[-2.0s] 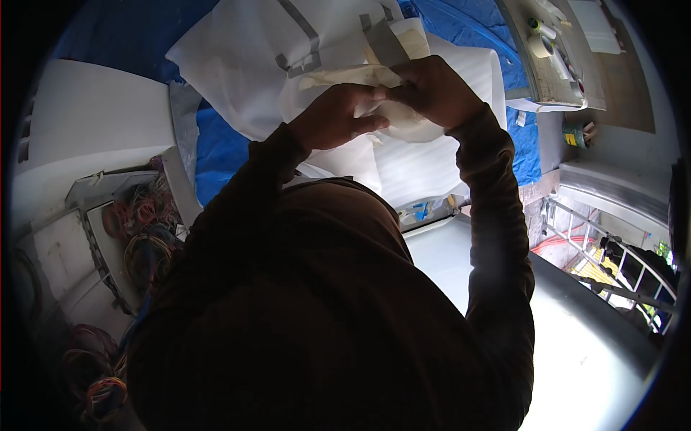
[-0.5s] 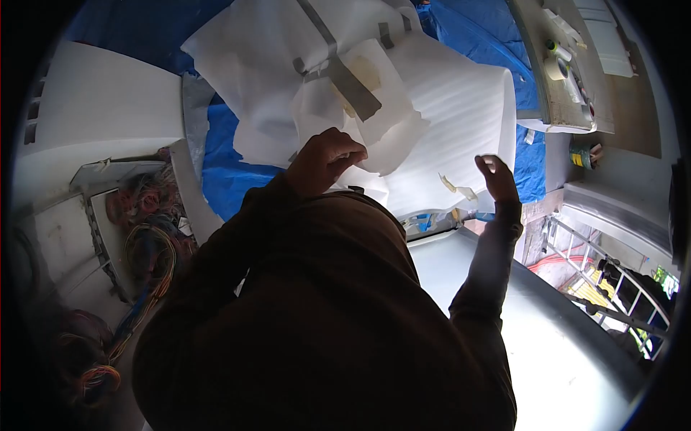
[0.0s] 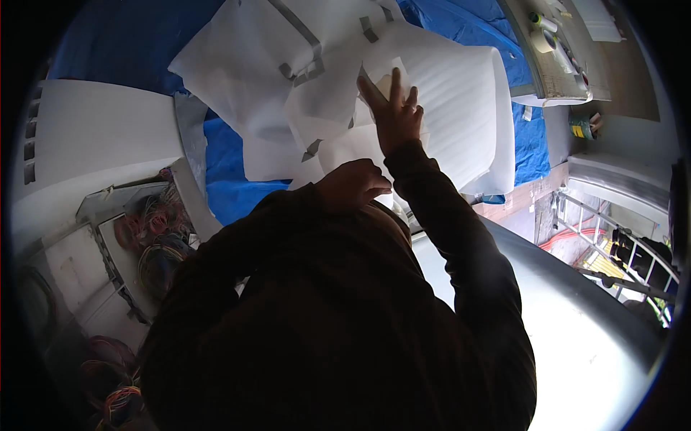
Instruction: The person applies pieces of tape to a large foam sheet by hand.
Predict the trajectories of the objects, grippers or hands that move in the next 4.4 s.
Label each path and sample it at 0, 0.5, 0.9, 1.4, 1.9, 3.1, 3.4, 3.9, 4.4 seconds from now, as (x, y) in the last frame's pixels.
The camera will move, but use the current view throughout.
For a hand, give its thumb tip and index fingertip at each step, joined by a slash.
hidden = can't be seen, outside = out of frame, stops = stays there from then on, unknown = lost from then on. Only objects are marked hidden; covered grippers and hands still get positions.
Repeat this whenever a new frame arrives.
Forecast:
large white foam sheet: (351, 108) (359, 105) (388, 119) (390, 120) (393, 122) (374, 121) (367, 115) (371, 115) (373, 114)
wad of grey and beige tape: (377, 88) (424, 90) (427, 122) (422, 145) (432, 128) (430, 176) (409, 146) (348, 119) (329, 115)
left hand: (385, 196)/(388, 190) (401, 94)/(389, 54) (405, 131)/(403, 108) (400, 150)/(394, 136) (393, 159)/(409, 154) (390, 186)/(411, 177) (392, 163)/(399, 144) (327, 144)/(333, 123) (337, 145)/(354, 121)
right hand: (387, 110)/(371, 76) (418, 126)/(411, 112) (438, 137)/(441, 114) (429, 126)/(431, 126) (437, 123)/(437, 129) (423, 145)/(425, 138) (437, 122)/(403, 109) (389, 113)/(385, 115) (377, 123)/(374, 109)

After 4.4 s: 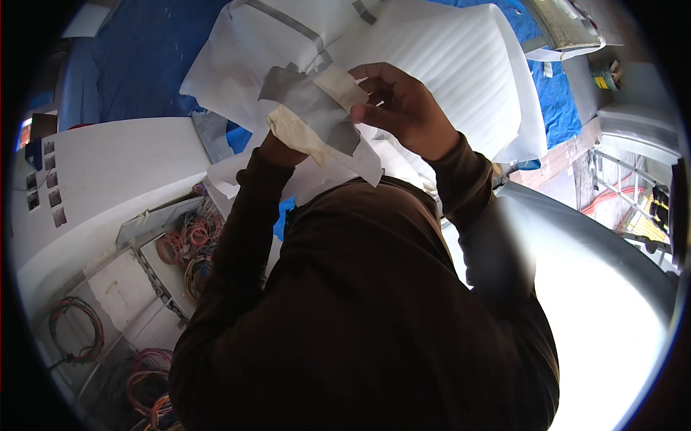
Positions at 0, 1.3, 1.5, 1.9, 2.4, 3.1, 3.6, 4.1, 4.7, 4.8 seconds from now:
large white foam sheet: (356, 97) (350, 95) (346, 99) (351, 104) (356, 100) (352, 103) (342, 108) (355, 111) (344, 110) (346, 115)
wad of grey and beige tape: (311, 108) (324, 121) (323, 130) (317, 144) (319, 149) (335, 120) (375, 107) (382, 151) (495, 150) (492, 135)
left hand: (333, 135)/(343, 107) (328, 144)/(338, 126) (322, 153)/(331, 138) (314, 170)/(323, 158) (316, 177)/(322, 143) (336, 173)/(343, 149) (354, 157)/(351, 154) (370, 162)/(372, 164) (314, 118)/(314, 131) (276, 113)/(278, 128)
right hand: (354, 106)/(352, 91) (360, 129)/(365, 129) (357, 139)/(360, 139) (356, 153)/(357, 149) (368, 148)/(374, 137) (379, 99)/(373, 122) (360, 137)/(361, 116) (384, 173)/(379, 157) (457, 153)/(466, 127) (470, 142)/(480, 122)

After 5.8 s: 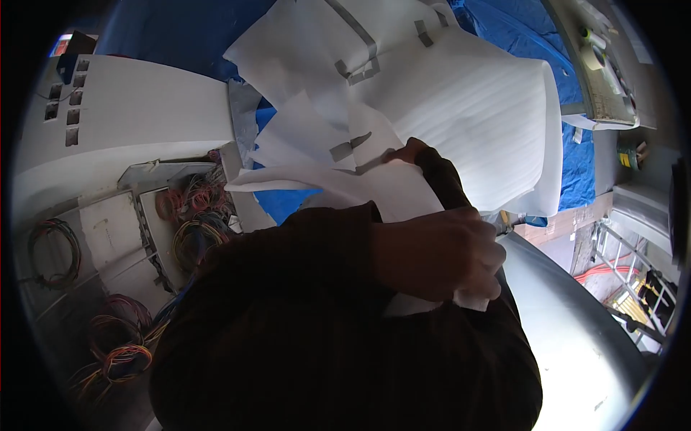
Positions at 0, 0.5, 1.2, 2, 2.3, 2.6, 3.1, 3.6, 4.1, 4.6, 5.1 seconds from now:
large white foam sheet: (378, 135) (361, 132) (440, 159) (431, 181) (432, 173) (425, 174) (408, 174) (381, 175) (390, 186) (386, 184) (381, 188)
left hand: (466, 297)/(480, 290) (375, 212)/(409, 149) (374, 89)/(410, 37) (449, 140)/(434, 125) (455, 126)/(444, 122) (438, 138)/(438, 132) (395, 142)/(390, 140) (368, 122)/(360, 122) (382, 126)/(376, 130) (380, 132)/(378, 136) (373, 130)/(378, 135)
right hand: (382, 156)/(402, 145) (447, 160)/(444, 147) (517, 167)/(514, 157) (567, 165)/(564, 148) (570, 170)/(566, 152) (562, 178)/(564, 166) (459, 132)/(464, 116) (387, 136)/(394, 132) (389, 141)/(394, 137) (386, 133)/(390, 132) (385, 129)/(387, 132)

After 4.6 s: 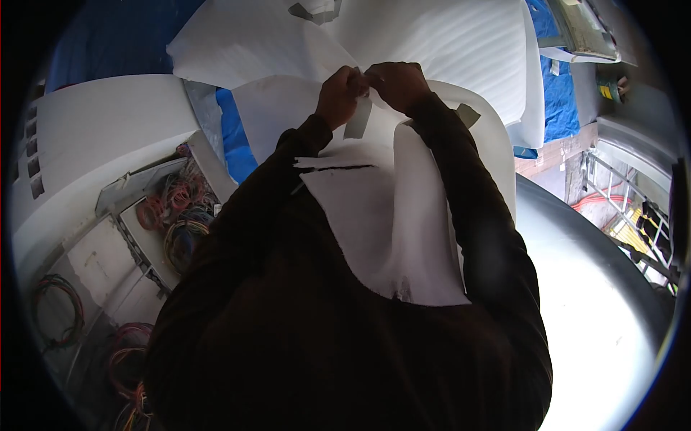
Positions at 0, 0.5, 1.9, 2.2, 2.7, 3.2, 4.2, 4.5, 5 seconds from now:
large white foam sheet: (378, 135) (373, 139) (374, 150) (374, 152) (373, 145) (381, 152) (395, 159) (418, 135) (416, 114)
left hand: (362, 79)/(359, 83) (352, 77)/(359, 83) (342, 101)/(332, 103) (340, 106)/(343, 99) (329, 115)/(328, 112) (350, 101)/(347, 103) (308, 145)/(300, 132) (410, 108)/(408, 89) (435, 168)/(439, 157)
right hand: (368, 78)/(372, 77) (366, 75)/(368, 77) (384, 67)/(382, 62) (363, 93)/(343, 86) (350, 97)/(348, 94) (350, 95)/(349, 91) (406, 108)/(390, 70) (488, 132)/(463, 90) (478, 123)/(474, 119)

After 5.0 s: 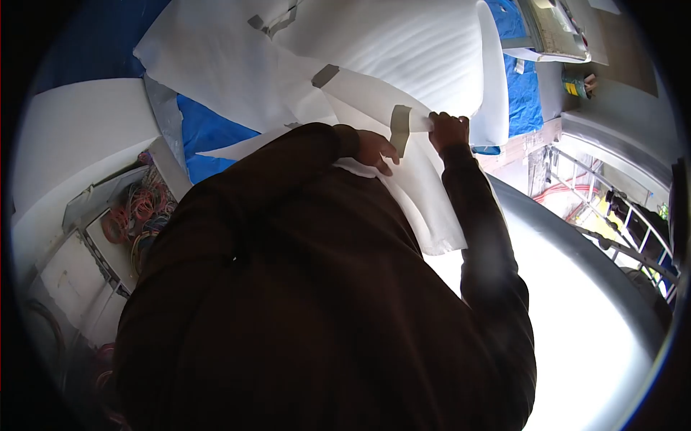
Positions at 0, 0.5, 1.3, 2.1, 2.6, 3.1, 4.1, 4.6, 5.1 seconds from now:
large white foam sheet: (373, 119) (382, 111) (326, 131) (334, 130) (338, 128) (351, 116) (441, 87) (417, 70) (315, 16)
left hand: (391, 172)/(395, 161) (403, 87)/(403, 87) (332, 145)/(335, 144) (328, 110)/(330, 110) (323, 92)/(329, 99) (336, 107)/(334, 108) (436, 160)/(442, 135) (322, 63)/(302, 41) (298, 8)/outside
right hand: (436, 125)/(432, 121) (442, 83)/(440, 81) (334, 140)/(331, 132) (332, 99)/(334, 97) (348, 90)/(349, 86) (396, 80)/(399, 72) unknown

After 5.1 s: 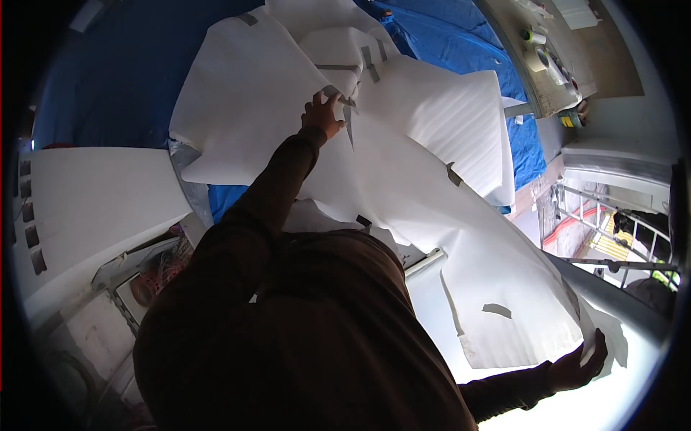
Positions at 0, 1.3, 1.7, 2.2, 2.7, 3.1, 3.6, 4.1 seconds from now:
large white foam sheet: (383, 167) (309, 152) (318, 150) (342, 139) (350, 129) (362, 125) (361, 121) (355, 128)
left hand: (344, 124)/(338, 93) (288, 151)/(290, 141) (295, 156)/(300, 141) (325, 132)/(326, 128) (327, 125)/(326, 121) (282, 95)/(278, 97) (324, 113)/(324, 93) (349, 120)/(346, 117)
right hand: (594, 337)/(602, 332) (305, 141)/(311, 139) (315, 143)/(319, 140) (336, 126)/(342, 125) (333, 129)/(335, 129) (369, 125)/(370, 124) (379, 158)/(380, 157) (404, 202)/(405, 162)

